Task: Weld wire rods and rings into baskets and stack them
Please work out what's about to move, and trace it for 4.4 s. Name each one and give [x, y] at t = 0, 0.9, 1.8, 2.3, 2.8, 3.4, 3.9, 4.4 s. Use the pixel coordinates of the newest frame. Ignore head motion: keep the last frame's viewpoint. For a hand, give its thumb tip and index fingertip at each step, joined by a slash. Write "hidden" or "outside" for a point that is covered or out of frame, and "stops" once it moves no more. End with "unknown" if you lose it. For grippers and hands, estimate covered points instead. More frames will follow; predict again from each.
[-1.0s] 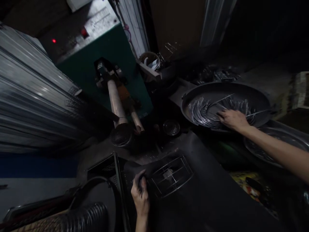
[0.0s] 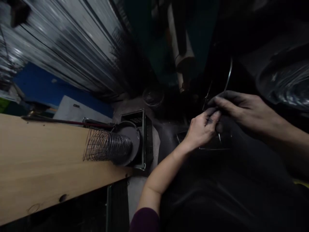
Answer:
wire basket frame: [212, 139] [190, 109] [186, 103] [186, 103] [189, 101] [189, 104] stops
curved wire rod: [229, 74] [193, 93] hidden hidden [200, 75] [205, 81] stops
curved wire rod: hidden hidden hidden hidden hidden hidden outside [239, 67]
left hand: [218, 111]/[224, 113] [189, 117]/[173, 98] [186, 106]/[170, 87] [185, 105]/[170, 86] [174, 109]/[164, 94] [190, 135]/[188, 124] outside [219, 113]/[220, 111]
right hand: [211, 95]/[208, 101] [186, 79]/[185, 80] [185, 76]/[182, 74] unknown

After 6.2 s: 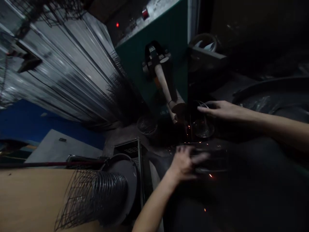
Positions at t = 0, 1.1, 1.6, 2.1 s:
wire basket frame: [205, 158] [220, 174] [222, 175] [218, 178]
curved wire rod: [203, 105] [213, 133] [214, 133] [216, 133]
left hand: [208, 174]/[206, 154] [229, 149]/[227, 148] [228, 141]/[217, 137] [222, 144]/[220, 148]
right hand: [198, 112]/[201, 110] [199, 123]/[193, 115] [212, 173]/[209, 171] [222, 184]/[219, 183]

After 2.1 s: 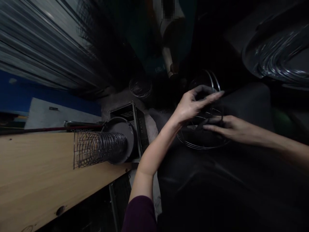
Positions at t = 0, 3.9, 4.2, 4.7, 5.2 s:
wire basket frame: [203, 126] [184, 93] [202, 84] [229, 128] [217, 160]
left hand: [218, 90]/[214, 96] [174, 107]/[162, 83] [178, 92]/[185, 92] [182, 93]/[187, 103] [184, 106]/[187, 99]
right hand: [205, 130]/[202, 130] [184, 27]/[192, 26] [185, 97]/[181, 98] [263, 78]/[233, 70] [221, 99]/[207, 92]

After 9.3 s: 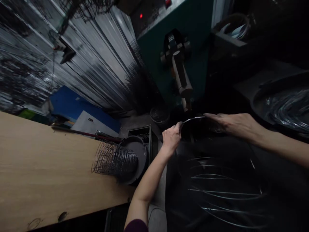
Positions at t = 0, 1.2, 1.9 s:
wire basket frame: [222, 180] [213, 167] [213, 167]
left hand: [181, 126]/[182, 121] [180, 115]/[181, 112] [179, 115]/[181, 112]
right hand: [216, 120]/[203, 112] [207, 110]/[198, 106] [203, 111]/[200, 108]

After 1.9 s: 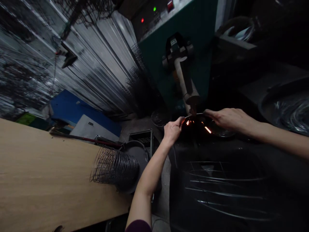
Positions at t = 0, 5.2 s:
wire basket frame: [222, 180] [181, 132]
left hand: [183, 121]/[183, 117] [164, 129]/[171, 132]
right hand: [208, 117]/[204, 114] [200, 123]/[200, 121]

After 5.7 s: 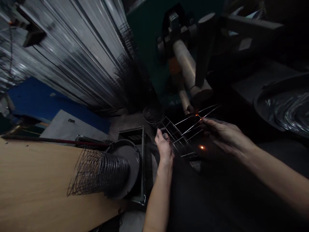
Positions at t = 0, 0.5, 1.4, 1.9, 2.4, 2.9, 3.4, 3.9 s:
wire basket frame: [180, 134] [175, 134] [193, 152] [202, 154] [188, 142] [180, 137] [178, 138] [176, 138]
short wire piece: hidden hidden hidden hidden hidden [208, 121] [200, 119] [198, 116]
left hand: [158, 130]/[164, 131] [154, 126]/[160, 128] [173, 145]/[177, 146] [180, 149]/[184, 157] [168, 138]/[172, 143] [161, 136]/[166, 142] [158, 135]/[164, 141] [156, 133]/[162, 139]

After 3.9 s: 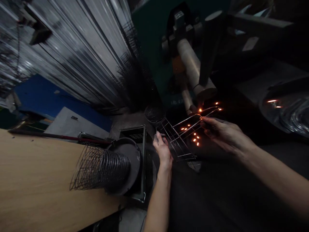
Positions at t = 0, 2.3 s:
left hand: [158, 131]/[163, 138] outside

